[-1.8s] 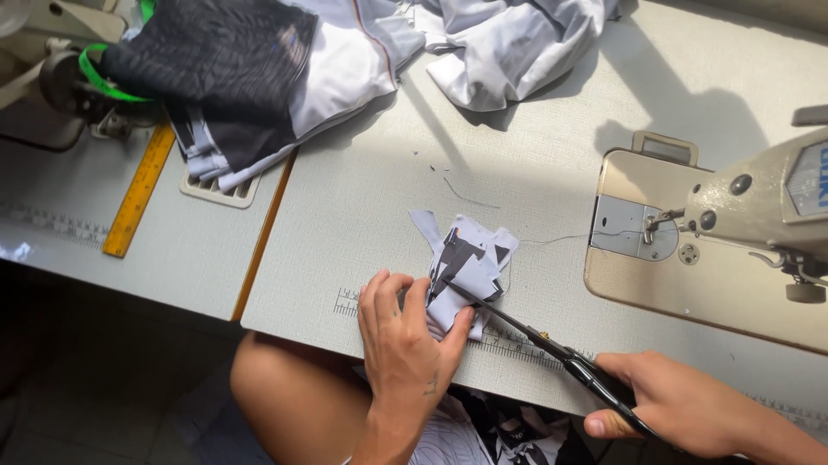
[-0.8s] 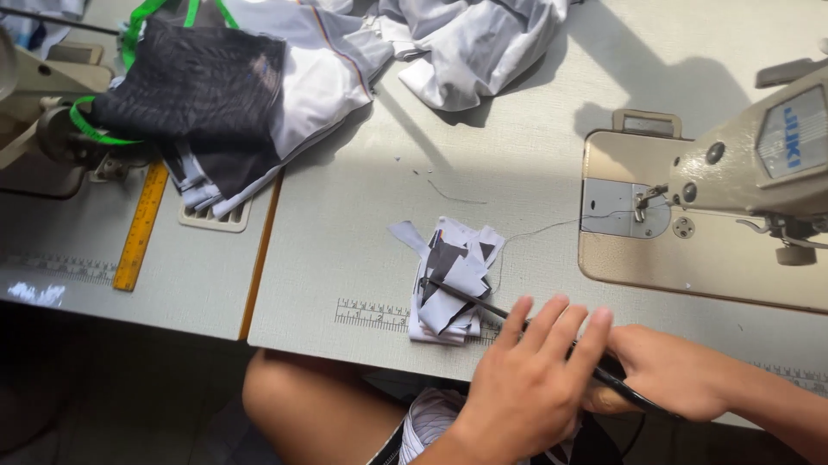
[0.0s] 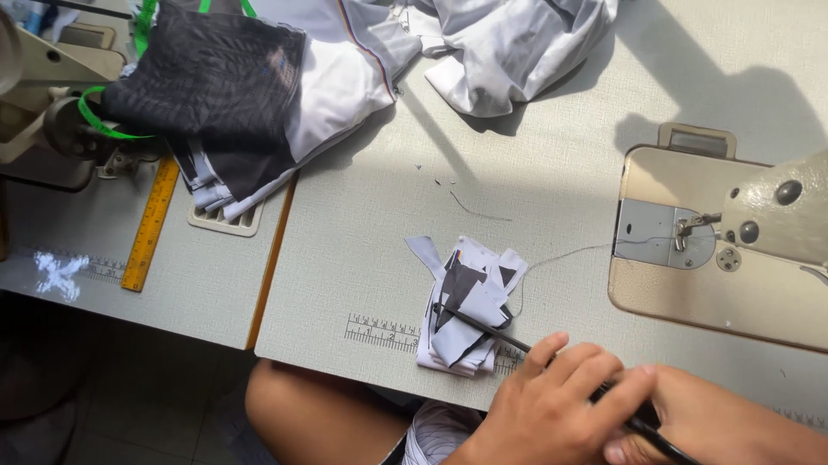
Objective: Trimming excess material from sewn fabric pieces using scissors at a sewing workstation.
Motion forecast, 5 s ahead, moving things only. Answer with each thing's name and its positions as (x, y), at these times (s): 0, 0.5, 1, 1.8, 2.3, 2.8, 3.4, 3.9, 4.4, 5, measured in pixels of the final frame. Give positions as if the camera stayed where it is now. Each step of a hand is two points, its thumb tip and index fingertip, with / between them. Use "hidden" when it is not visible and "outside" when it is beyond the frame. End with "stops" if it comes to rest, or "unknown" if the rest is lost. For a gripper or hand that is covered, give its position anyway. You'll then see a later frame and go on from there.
black tailor's scissors: (608, 393) (563, 360) (556, 365) (581, 361) (660, 382) (665, 423) outside (633, 443) (626, 441) (622, 441)
small bunch of white and charcoal fabric pieces: (474, 293) (474, 293) (474, 293) (474, 293) (476, 265) (494, 252) (564, 340) (565, 331) (569, 332) (573, 331)
left hand: (613, 413)/(625, 362) (473, 349)/(478, 336) (458, 355)/(475, 344) (464, 338)/(468, 327) (452, 319)/(457, 287) (491, 265)/(505, 253) (547, 361)/(553, 365) (552, 369)/(548, 375) stops
right hand: (591, 453)/(587, 440) (624, 445)/(625, 435) (603, 455)/(641, 433) (645, 447)/(637, 438) outside/(702, 432) unknown

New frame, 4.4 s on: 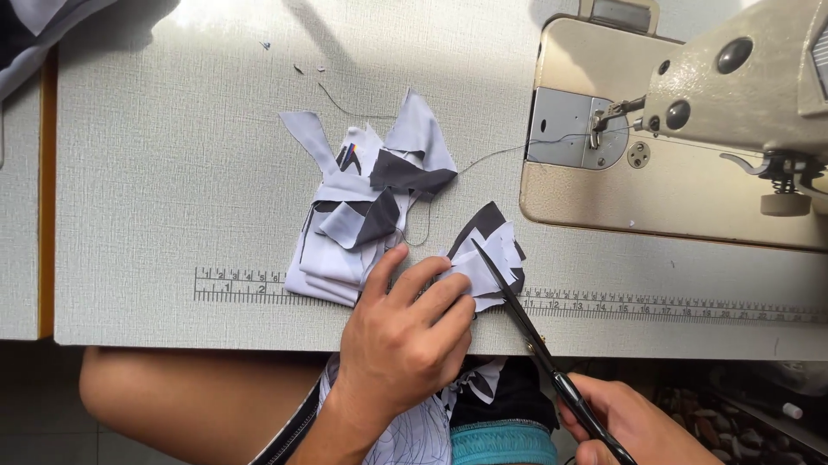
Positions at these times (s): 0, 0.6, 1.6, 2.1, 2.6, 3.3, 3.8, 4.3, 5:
black tailor's scissors: (541, 351) (538, 353) (540, 343) (545, 339) (545, 335) (539, 329) (540, 325) (608, 273) (607, 266)
small bunch of white and charcoal fabric pieces: (486, 258) (490, 257) (487, 256) (498, 247) (495, 249) (503, 250) (503, 249) (515, 240) (472, 68)
left hand: (466, 303)/(462, 308) (464, 301)/(461, 310) (463, 303)/(458, 313) (461, 309)/(476, 277) (464, 305)/(469, 281) (463, 304)/(468, 286) (455, 286)/(468, 287) (539, 278)/(532, 246) (479, 126)/(481, 57)
right hand: (576, 456)/(578, 430) (554, 444)/(583, 431) (560, 438)/(589, 426) (575, 435)/(592, 426) (568, 424)/(579, 419) (570, 425)/(590, 410) (579, 422)/(593, 411) (630, 363)/(630, 368) (623, 354)/(630, 365)

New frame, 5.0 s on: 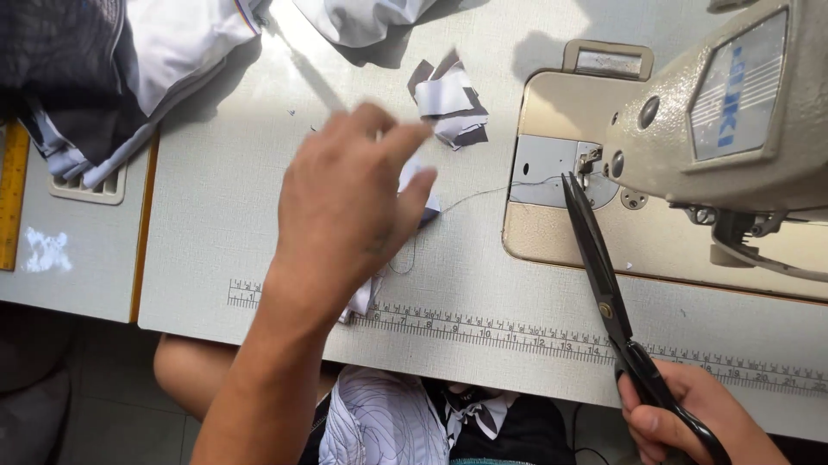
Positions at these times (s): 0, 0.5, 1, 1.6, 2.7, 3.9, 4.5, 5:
black tailor's scissors: (612, 310) (609, 310) (590, 434) (538, 412) (527, 353) (559, 381) (535, 385) (523, 381)
white fabric strip with wide charcoal end: (419, 196) (477, 276) (479, 273) (471, 260) (461, 264) (447, 263) (436, 275) (436, 271)
left hand: (440, 174)/(435, 119) (459, 289)/(458, 275) (453, 310)/(447, 282) (455, 312)/(441, 271) (438, 309)/(430, 293) (416, 302)/(419, 288) (387, 296)/(401, 310) (393, 296)/(404, 310)
right hand: (618, 405)/(633, 420) (625, 412)/(635, 420) outside outside (544, 457)/(556, 458) outside outside outside

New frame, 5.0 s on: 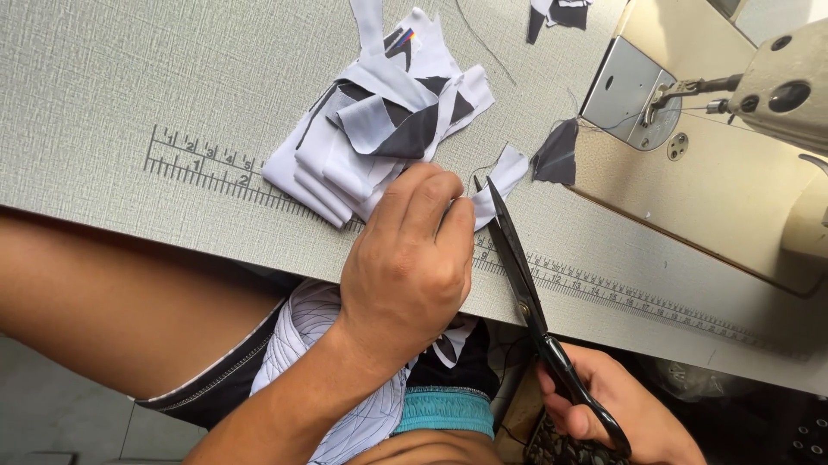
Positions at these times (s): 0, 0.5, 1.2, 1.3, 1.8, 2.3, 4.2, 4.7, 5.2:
black tailor's scissors: (530, 311) (526, 305) (521, 299) (521, 299) (567, 302) (613, 259) (536, 326) (536, 314) (535, 301)
white fabric strip with wide charcoal end: (505, 174) (503, 177) (498, 172) (500, 172) (499, 172) (538, 147) outside stops
narrow charcoal fabric strip with pale end: (388, 129) (388, 129) (388, 129) (388, 129) (388, 129) (388, 129) (501, 143) (502, 169) (497, 184)
left hand: (459, 196)/(459, 217) (453, 198)/(457, 217) (455, 199)/(458, 224) (456, 198)/(458, 223) (477, 196)/(470, 218) (515, 159)/(526, 170) (465, 197)/(472, 181) (474, 226)/(450, 238) (460, 221)/(447, 230)
right hand: (574, 422)/(560, 402) (554, 411)/(553, 397) (543, 397)/(553, 397) (549, 400)/(550, 395) (608, 414)/(577, 393) (655, 354)/(603, 346) (559, 354)/(555, 373) unknown

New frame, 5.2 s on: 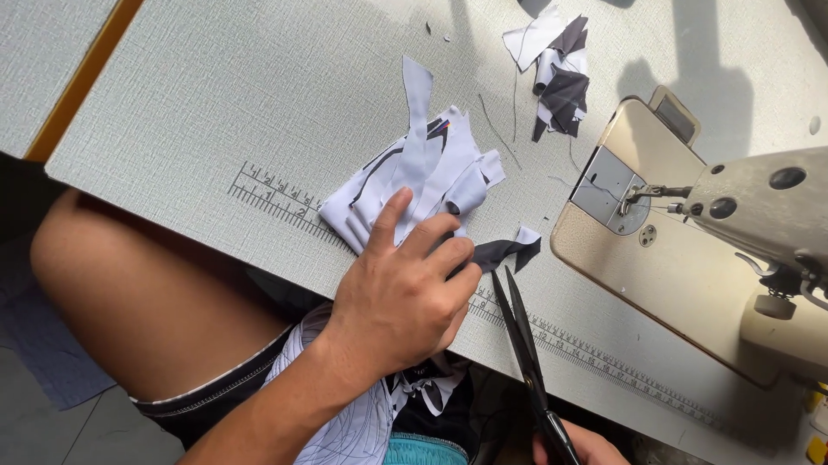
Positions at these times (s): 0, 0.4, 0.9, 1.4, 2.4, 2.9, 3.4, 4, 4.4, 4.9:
black tailor's scissors: (520, 362) (521, 348) (530, 351) (519, 344) (548, 384) (557, 378) (553, 388) (513, 386) (505, 370) (502, 366)
narrow charcoal fabric strip with pale end: (499, 251) (500, 248) (500, 255) (497, 257) (502, 250) (495, 304) (503, 268) (497, 273) stops
left hand: (465, 277)/(454, 283) (463, 282)/(452, 288) (462, 284)/(452, 290) (461, 292)/(453, 290) (476, 267)/(495, 241) (491, 308)/(493, 305) (454, 260)/(466, 250) (457, 276)/(441, 278) stops

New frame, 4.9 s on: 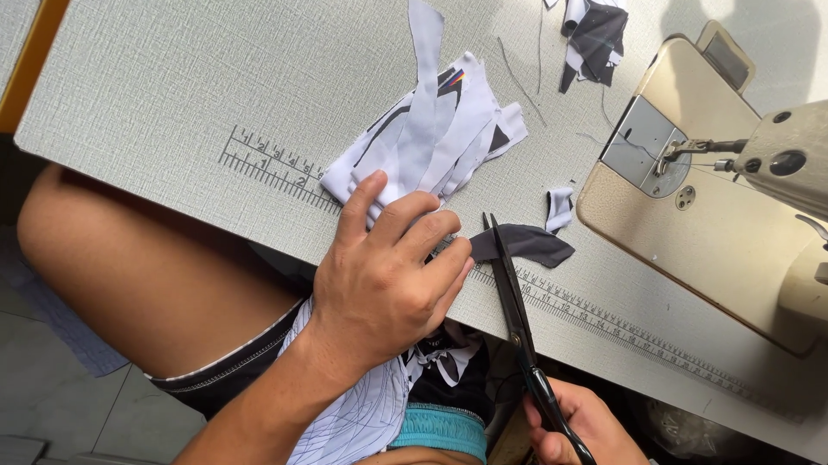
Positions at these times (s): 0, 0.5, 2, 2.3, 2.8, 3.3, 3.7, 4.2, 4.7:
black tailor's scissors: (521, 340) (523, 337) (538, 329) (535, 328) (560, 325) (554, 371) (537, 350) stops
narrow charcoal fabric strip with pale end: (516, 242) (520, 240) (511, 243) (510, 243) (510, 232) (510, 236) (507, 237) (499, 239) (498, 240)
left hand: (472, 245)/(454, 255) (470, 244)/(448, 262) (460, 258)/(459, 256) (460, 257)/(458, 256) (473, 235)/(466, 248) (474, 257)/(473, 248) (462, 251)/(450, 263) (454, 249)/(447, 270) (453, 250)/(448, 270)
right hand: (546, 445)/(539, 429) (563, 448)/(535, 431) (573, 438)/(575, 418) (568, 431)/(574, 416) (587, 437)/(582, 425) outside/(577, 453) (577, 460)/(559, 437) (566, 450)/(572, 431) (560, 446)/(570, 432)

